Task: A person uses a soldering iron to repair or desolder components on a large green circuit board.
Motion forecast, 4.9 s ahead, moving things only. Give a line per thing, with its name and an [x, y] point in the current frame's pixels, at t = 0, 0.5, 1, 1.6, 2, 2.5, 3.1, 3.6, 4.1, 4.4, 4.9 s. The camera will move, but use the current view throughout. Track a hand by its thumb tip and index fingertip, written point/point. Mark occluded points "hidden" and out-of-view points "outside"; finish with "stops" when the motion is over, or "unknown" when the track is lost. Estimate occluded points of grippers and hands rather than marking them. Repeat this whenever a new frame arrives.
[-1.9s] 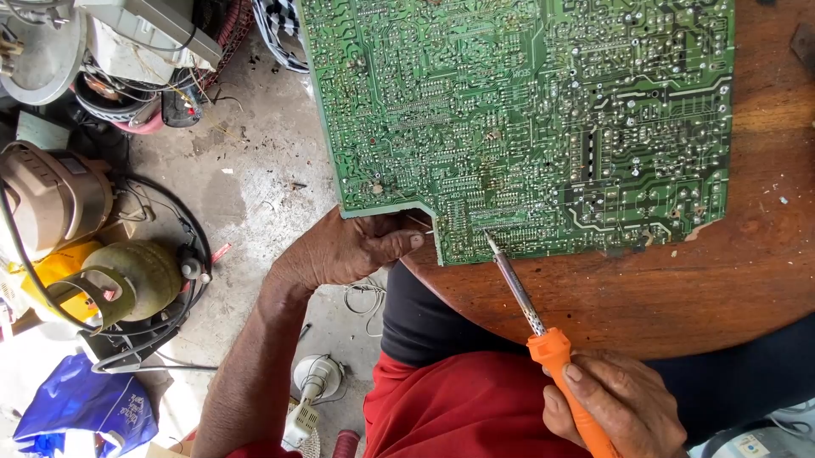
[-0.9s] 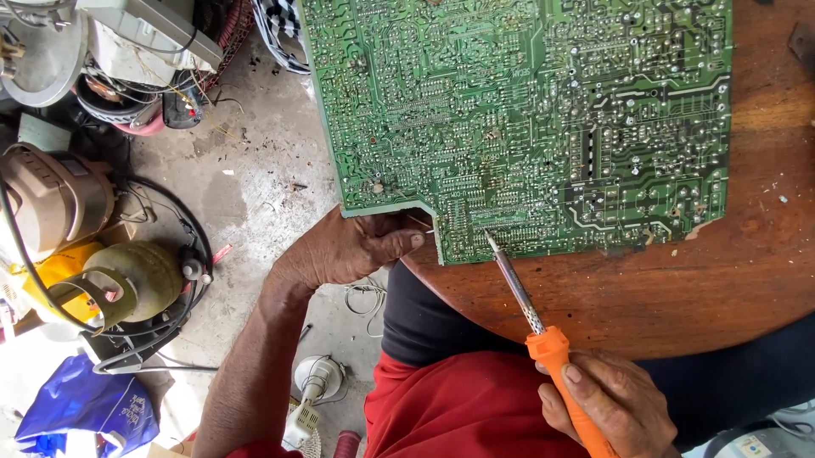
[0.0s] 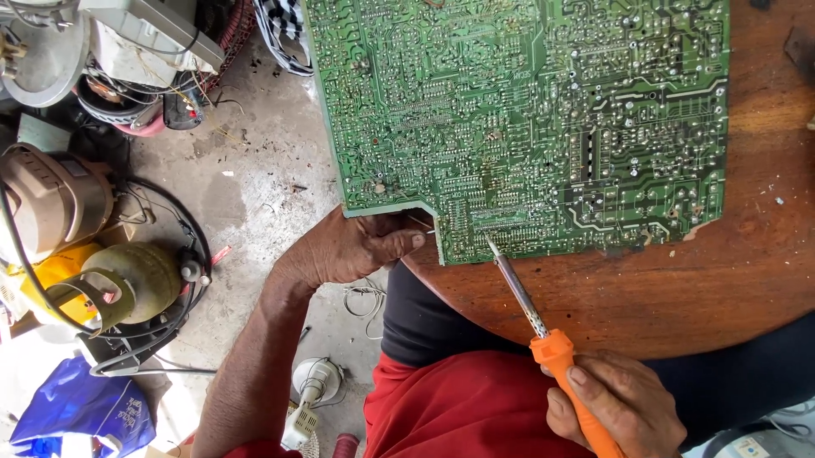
orange-handled soldering iron: [553, 351] [549, 347] [546, 345] [550, 348] [549, 349] [542, 351] [537, 349] [535, 349] [538, 357] [536, 352] [544, 346]
right hand: [552, 377]/[574, 368] [545, 378]/[568, 366] [541, 378]/[562, 364] [547, 380]/[569, 370] [544, 380]/[567, 370] [537, 384]/[560, 374] [530, 381]/[551, 370] [538, 386]/[553, 369] [540, 389]/[557, 375] [538, 382]/[553, 371] [540, 378]/[551, 366]

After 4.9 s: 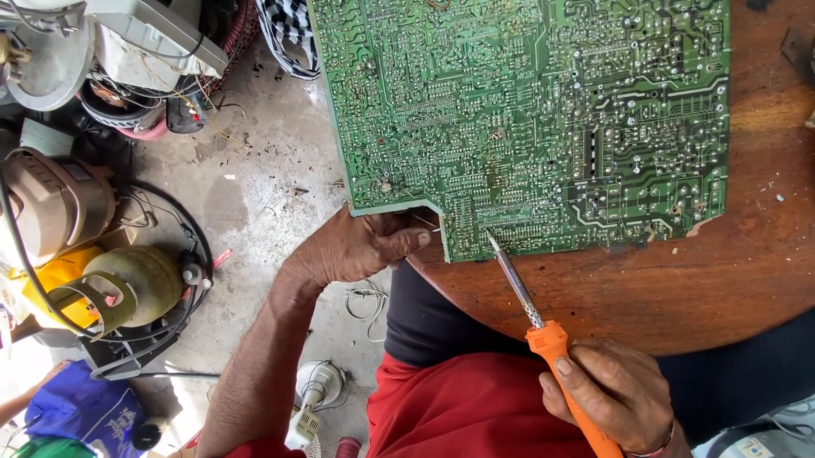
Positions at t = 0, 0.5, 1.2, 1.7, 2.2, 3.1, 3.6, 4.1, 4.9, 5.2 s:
orange-handled soldering iron: [549, 342] [554, 343] [550, 343] [552, 345] [550, 342] [558, 339] [539, 344] [533, 341] stops
left hand: [430, 236]/[440, 222] [431, 237]/[439, 225] [429, 236]/[441, 223] [430, 236]/[439, 226] [428, 237]/[438, 224] [428, 237]/[439, 226] [429, 235]/[439, 226] [430, 233]/[436, 231] [431, 233]/[413, 246] [431, 233]/[434, 236]
right hand: [546, 375]/[556, 362] [547, 378]/[569, 364] [546, 376]/[565, 365] [547, 379]/[568, 366] [546, 375]/[565, 361] [559, 374]/[574, 358] [531, 376]/[554, 363] [528, 375]/[553, 360] [520, 375]/[545, 362] [515, 375]/[538, 365]

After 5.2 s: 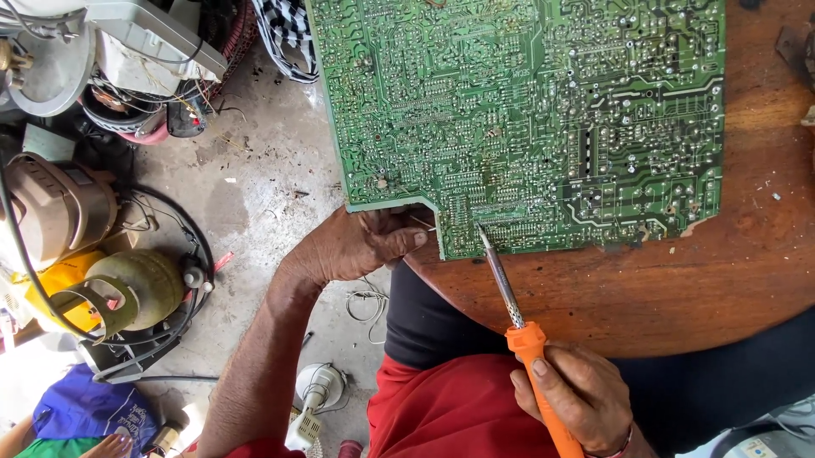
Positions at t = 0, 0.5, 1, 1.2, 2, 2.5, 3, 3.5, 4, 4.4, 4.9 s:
orange-handled soldering iron: [526, 341] [523, 340] [532, 336] [533, 336] [561, 325] [544, 335] [557, 328] [550, 337] [544, 339] stops
right hand: [512, 374]/[535, 364] [512, 371]/[534, 362] [523, 371]/[550, 353] [525, 365]/[550, 352] [586, 344]/[553, 348] [547, 364]/[547, 354] [578, 351]/[555, 341] [554, 369]/[572, 354] [542, 372]/[562, 356] [536, 374]/[556, 358] [533, 373]/[553, 358]

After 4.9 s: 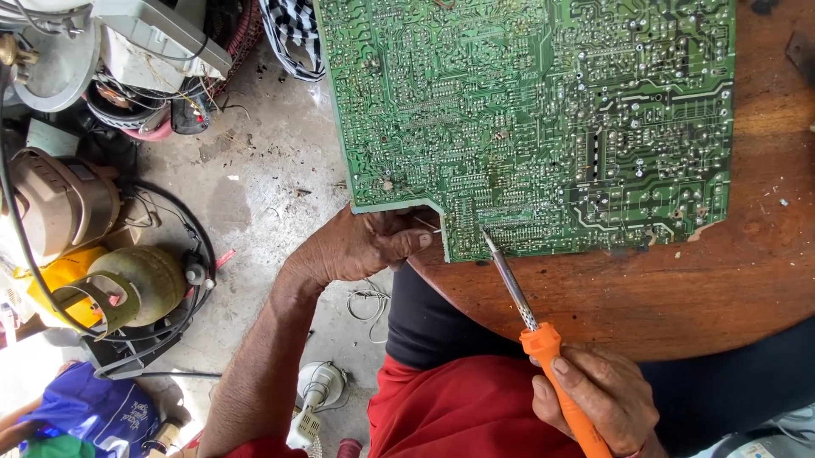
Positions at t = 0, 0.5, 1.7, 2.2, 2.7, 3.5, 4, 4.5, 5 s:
orange-handled soldering iron: [541, 343] [545, 338] [621, 380] [647, 390] [605, 365] [594, 358] [591, 354] [590, 355] [586, 349]
thin metal tweezers: [429, 226] [428, 225] [438, 248] stops
left hand: [431, 236]/[438, 230] [433, 236]/[439, 231] [437, 248]/[428, 253] [439, 250]/[434, 254] [441, 252]/[438, 251] stops
right hand: [535, 375]/[556, 360] [540, 376]/[562, 360] [628, 410]/[631, 398] [638, 427]/[673, 416] [600, 409]/[627, 387] [594, 401]/[617, 375] [589, 399]/[615, 371] [588, 399]/[613, 373] [584, 391]/[611, 368]

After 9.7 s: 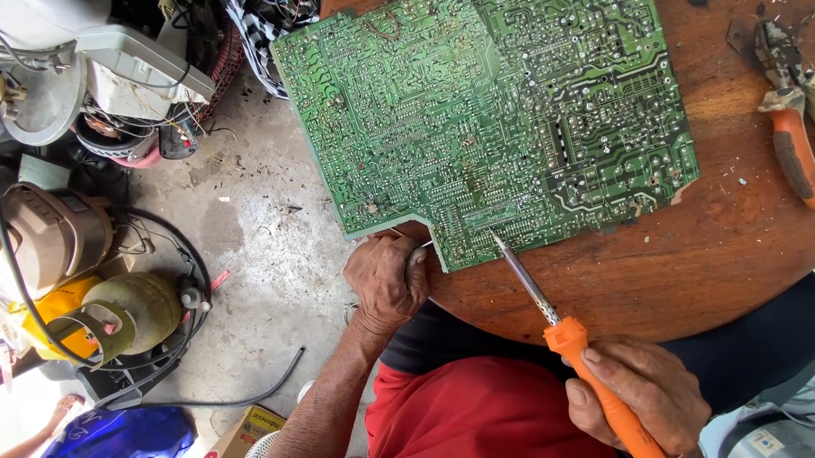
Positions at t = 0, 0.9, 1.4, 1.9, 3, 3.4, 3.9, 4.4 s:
orange-handled soldering iron: [567, 337] [564, 337] [564, 337] [556, 325] [563, 333] stops

